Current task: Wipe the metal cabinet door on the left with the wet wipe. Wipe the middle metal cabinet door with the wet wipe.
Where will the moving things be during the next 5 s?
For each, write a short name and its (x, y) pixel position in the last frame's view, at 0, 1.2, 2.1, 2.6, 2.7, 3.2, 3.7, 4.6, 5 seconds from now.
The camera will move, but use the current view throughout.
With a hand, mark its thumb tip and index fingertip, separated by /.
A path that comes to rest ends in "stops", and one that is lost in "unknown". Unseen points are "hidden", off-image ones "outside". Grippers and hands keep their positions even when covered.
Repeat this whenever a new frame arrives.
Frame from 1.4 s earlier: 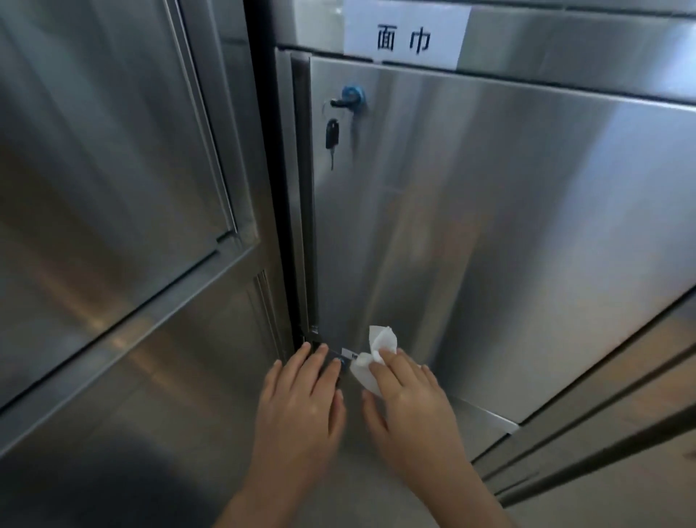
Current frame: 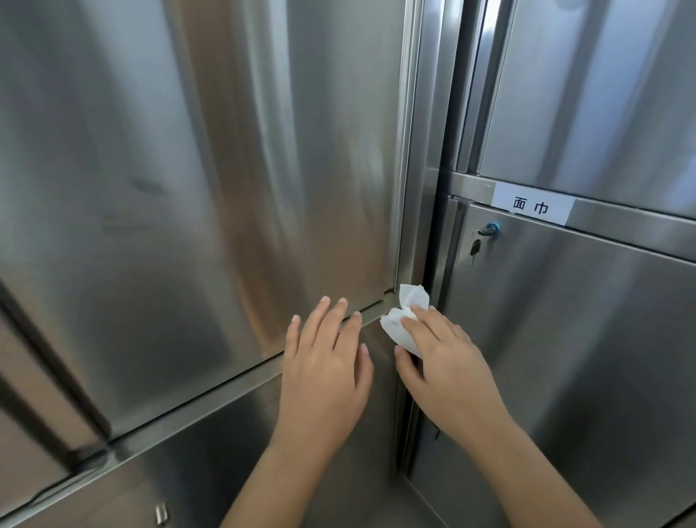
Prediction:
white wet wipe: (406, 316) (428, 102) outside outside outside outside outside outside outside
left hand: (358, 343)/(352, 321) (376, 162)/(375, 122) outside outside outside outside outside outside outside
right hand: (400, 346)/(398, 320) (416, 139)/(416, 101) outside outside outside outside outside outside outside

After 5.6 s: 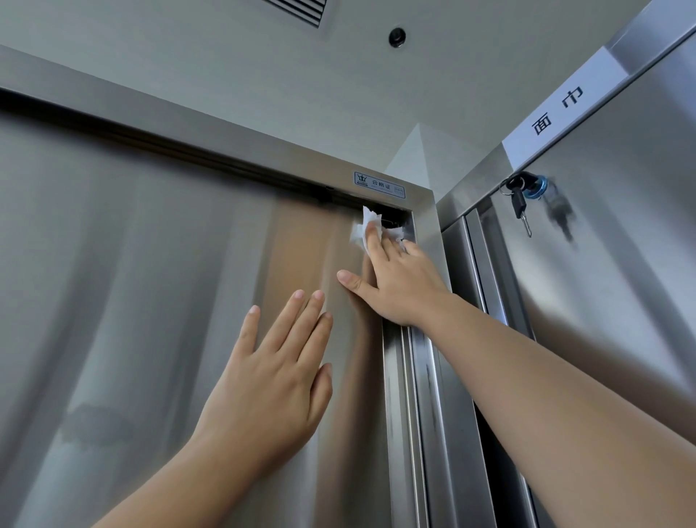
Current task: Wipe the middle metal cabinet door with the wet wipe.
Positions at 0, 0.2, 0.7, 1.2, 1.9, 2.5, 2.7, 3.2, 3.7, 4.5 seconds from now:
white wet wipe: (378, 231) (380, 233) (379, 234) (380, 227) (384, 293) (388, 356) (389, 375) (393, 445) outside outside
left hand: (323, 364)/(314, 325) (323, 366)/(316, 327) (321, 366)/(314, 327) (322, 367)/(314, 326) (323, 371)/(319, 328) (344, 434)/(342, 378) (342, 457)/(336, 391) (339, 518)/(336, 435) outside/(329, 501) outside/(330, 513)
right hand: (340, 272)/(370, 218) (343, 275)/(371, 222) (346, 276)/(370, 224) (341, 267)/(370, 215) (348, 343)/(376, 281) (350, 419)/(377, 341) (348, 444)/(378, 360) outside/(387, 440) outside outside

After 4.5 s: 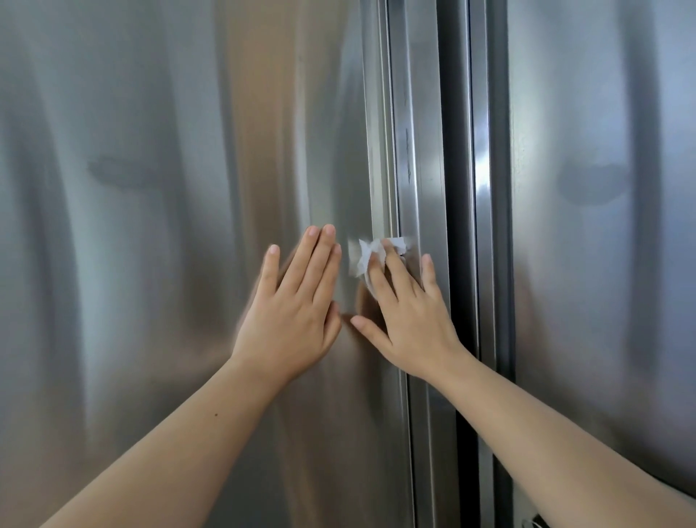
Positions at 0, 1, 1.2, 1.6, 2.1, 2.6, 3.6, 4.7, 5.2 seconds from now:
white wet wipe: (381, 256) (381, 268) (379, 251) (383, 277) (383, 288) (383, 273) (382, 270) (388, 349) (392, 403)
left hand: (331, 294)/(329, 238) (332, 294)/(329, 238) (333, 294)/(328, 237) (332, 295)/(328, 238) (335, 295)/(331, 238) (333, 295)/(328, 238) (331, 294)/(329, 237) (340, 374)/(343, 319) (347, 441)/(354, 387)
right hand: (355, 306)/(379, 256) (349, 319)/(376, 263) (349, 305)/(378, 249) (352, 332)/(384, 277) (355, 345)/(386, 287) (348, 327)/(382, 268) (354, 326)/(386, 268) (364, 410)/(389, 346) (364, 468)/(391, 399)

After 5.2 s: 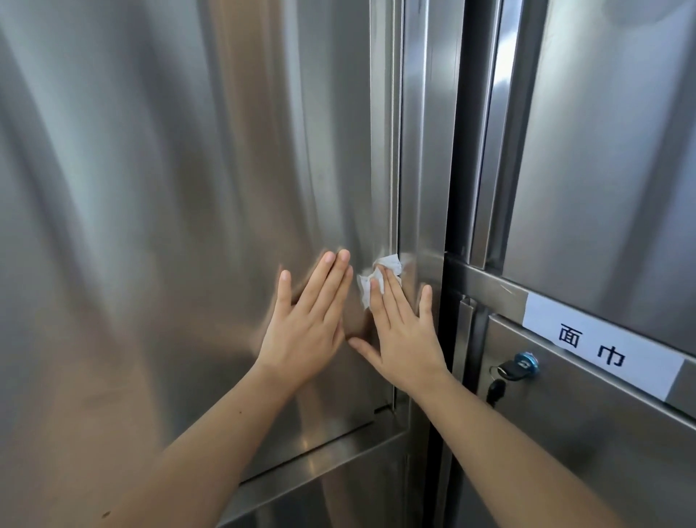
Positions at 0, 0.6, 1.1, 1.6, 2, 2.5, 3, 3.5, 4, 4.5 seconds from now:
white wet wipe: (381, 279) (381, 330) (379, 367) (380, 377) (378, 404) (378, 382) (373, 358) (377, 388) (378, 406) (379, 373)
left hand: (336, 307)/(344, 259) (345, 339)/(347, 293) (347, 391)/(345, 344) (343, 392)/(344, 345) stops
right hand: (352, 332)/(380, 275) (351, 380)/(378, 323) (358, 413)/(378, 362) (356, 418)/(373, 375) (363, 440)/(375, 403) (359, 420)/(372, 374) (355, 392)/(365, 346) (358, 425)/(368, 377) (357, 448)/(371, 407) (354, 408)/(374, 364)

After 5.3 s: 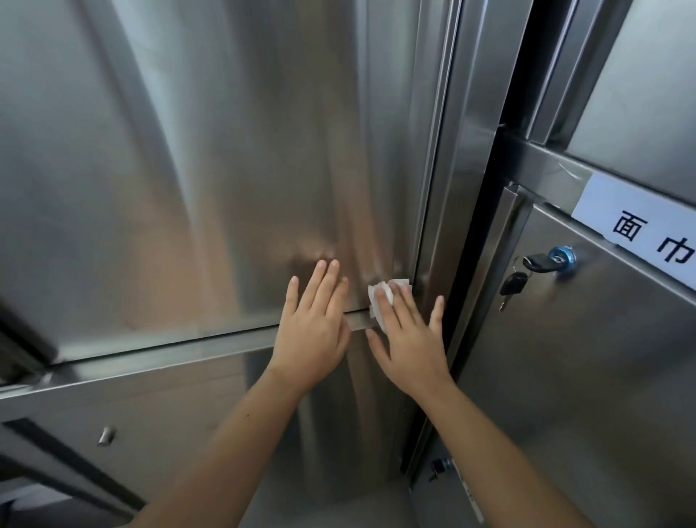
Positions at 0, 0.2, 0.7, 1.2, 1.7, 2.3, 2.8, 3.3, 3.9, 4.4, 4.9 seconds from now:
white wet wipe: (388, 299) (372, 317) (283, 365) outside outside outside outside hidden hidden hidden hidden
left hand: (335, 316)/(336, 281) (321, 347)/(316, 313) (241, 433)/(228, 393) outside outside outside outside unknown
right hand: (369, 325)/(381, 290) (360, 344)/(366, 307) (280, 394)/(279, 356) outside outside outside outside unknown

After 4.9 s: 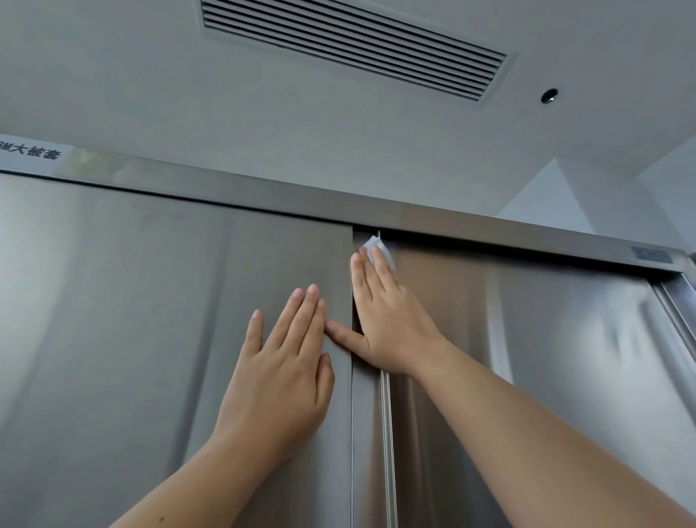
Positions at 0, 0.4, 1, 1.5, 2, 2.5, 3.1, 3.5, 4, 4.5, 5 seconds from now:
white wet wipe: (376, 254) (372, 245) (371, 246) (370, 246) (372, 252) (371, 247) (374, 296) (377, 336) (379, 388) (382, 443) (383, 490)
left hand: (321, 353)/(312, 312) (320, 352)/(306, 308) (316, 355)/(304, 311) (318, 357)/(304, 312) (318, 356)/(305, 312) (317, 356)/(305, 310) (311, 411)/(302, 354) (310, 452)/(298, 382) (299, 511)/(292, 425) outside/(290, 469) outside/(284, 520)
right hand: (325, 316)/(357, 250) (323, 294)/(355, 237) (318, 292)/(357, 238) (320, 286)/(354, 236) (319, 287)/(356, 237) (319, 278)/(350, 230) (321, 337)/(356, 280) (321, 385)/(355, 319) (318, 459)/(359, 376) outside/(359, 431) outside/(354, 484)

